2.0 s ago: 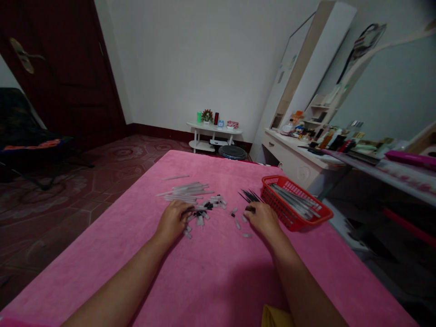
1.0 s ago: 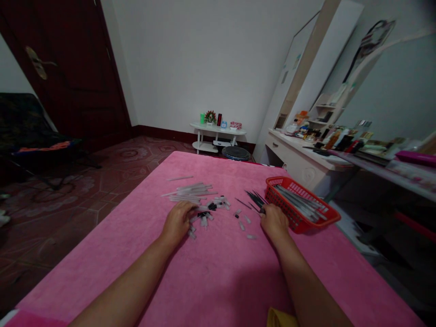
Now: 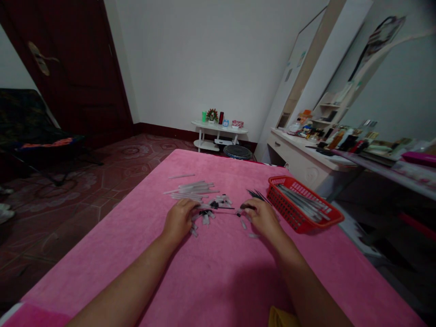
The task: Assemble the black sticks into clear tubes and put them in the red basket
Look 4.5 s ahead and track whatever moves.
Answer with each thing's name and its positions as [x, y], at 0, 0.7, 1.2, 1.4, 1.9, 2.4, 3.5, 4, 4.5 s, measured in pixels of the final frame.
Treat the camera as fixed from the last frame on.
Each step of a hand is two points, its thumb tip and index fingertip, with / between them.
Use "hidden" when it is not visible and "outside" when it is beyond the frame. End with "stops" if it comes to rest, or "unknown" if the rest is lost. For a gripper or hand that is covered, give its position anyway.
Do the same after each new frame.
clear pen tube: [200, 207] [195, 203] [200, 207] [201, 207] [204, 207] [209, 207] [208, 210] [210, 212] [213, 216]
left hand: [195, 210]/[201, 207] [188, 202]/[193, 198] [194, 205]/[199, 201] [195, 205]/[201, 202] [198, 208]/[203, 204] [202, 210]/[208, 207] [203, 213]/[210, 210] [205, 215]/[213, 213] [205, 218]/[213, 216]
right hand: [247, 209]/[240, 209] [235, 208]/[231, 207] [239, 215]/[235, 213] [239, 215]/[234, 214] [239, 213]/[232, 211] [225, 213]/[220, 210] [226, 211]/[225, 208] [226, 215]/[223, 211] [226, 216]/[225, 220]

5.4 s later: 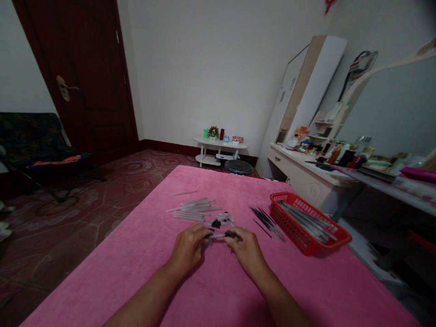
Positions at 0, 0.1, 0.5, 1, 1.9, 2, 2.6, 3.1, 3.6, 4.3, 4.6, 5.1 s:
clear pen tube: [215, 236] [215, 236] [216, 240] [216, 239] [216, 238] [216, 238] [216, 238] [216, 240] [216, 239] [211, 233] [203, 226] [199, 220]
small black pen tip: [227, 235] [227, 235] [229, 241] [227, 239] [228, 238] [226, 237] [226, 237] [227, 240] [227, 239] [223, 232] [216, 224] [209, 213]
left hand: [206, 237]/[213, 236] [206, 238]/[213, 236] [207, 241]/[216, 239] [207, 240]/[214, 239] [207, 239]/[215, 237] [207, 239]/[215, 236] [207, 239]/[215, 237] [207, 240]/[215, 238] [207, 240]/[215, 238] [206, 235]/[212, 232] [200, 228]/[205, 223] [196, 224]/[200, 219]
right hand: [228, 239]/[225, 242] [229, 238]/[225, 243] [229, 235]/[230, 250] [228, 238]/[227, 248] [227, 234]/[229, 248] [226, 236]/[228, 242] [227, 236]/[229, 243] [228, 236]/[230, 246] [227, 235]/[229, 247] [238, 229]/[238, 239] [260, 229]/[256, 227] [244, 231]/[239, 230]

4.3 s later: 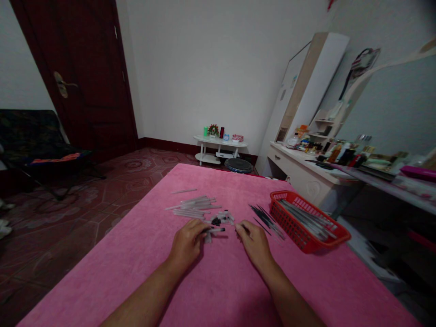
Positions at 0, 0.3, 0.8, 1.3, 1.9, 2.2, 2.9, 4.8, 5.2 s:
clear pen tube: [211, 231] [203, 224] [198, 218] [196, 218] [182, 211] [181, 210] [182, 210] [187, 214] [199, 213]
small black pen tip: [223, 230] [216, 222] [209, 211] [208, 212] [181, 203] [179, 202] [180, 203] [174, 203] [180, 204]
clear pen tube: hidden hidden hidden hidden hidden [198, 214] [211, 214] [197, 222] [208, 216]
left hand: [206, 232]/[212, 230] [200, 226]/[205, 221] [196, 222]/[200, 217] [195, 222]/[200, 217] [187, 214]/[185, 211] [186, 214]/[184, 211] [188, 214]/[185, 212] [192, 213]/[187, 209] [200, 205]/[198, 207]
right hand: [238, 226]/[238, 236] [260, 227]/[256, 225] [244, 229]/[239, 228] [221, 225]/[217, 223] [219, 217]/[215, 215] [207, 217]/[206, 216] [228, 218]/[227, 217] [242, 232]/[244, 233] [231, 222]/[227, 220]

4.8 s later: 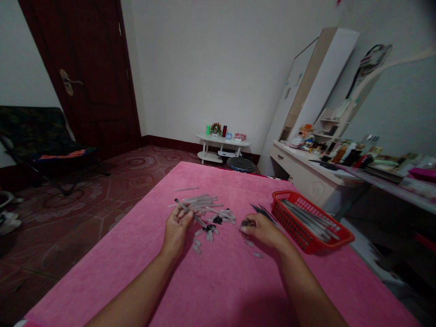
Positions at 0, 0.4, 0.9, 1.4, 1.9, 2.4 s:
clear pen tube: [189, 212] [201, 212] [209, 211] [206, 212] stops
small black pen tip: [176, 201] [182, 202] [188, 204] [186, 205] [189, 207] [189, 207]
clear pen tube: [198, 220] [210, 214] [216, 212] [215, 213] [217, 217] [216, 218]
left hand: [193, 211]/[189, 207] [202, 204]/[199, 205] [208, 206]/[204, 208] [206, 207]/[202, 207] [210, 211]/[204, 210] [214, 214]/[205, 213]
right hand: [243, 231]/[245, 232] [232, 221]/[228, 219] [228, 220]/[225, 219] [229, 221]/[225, 218] [228, 220]/[223, 220] [227, 224]/[225, 226]

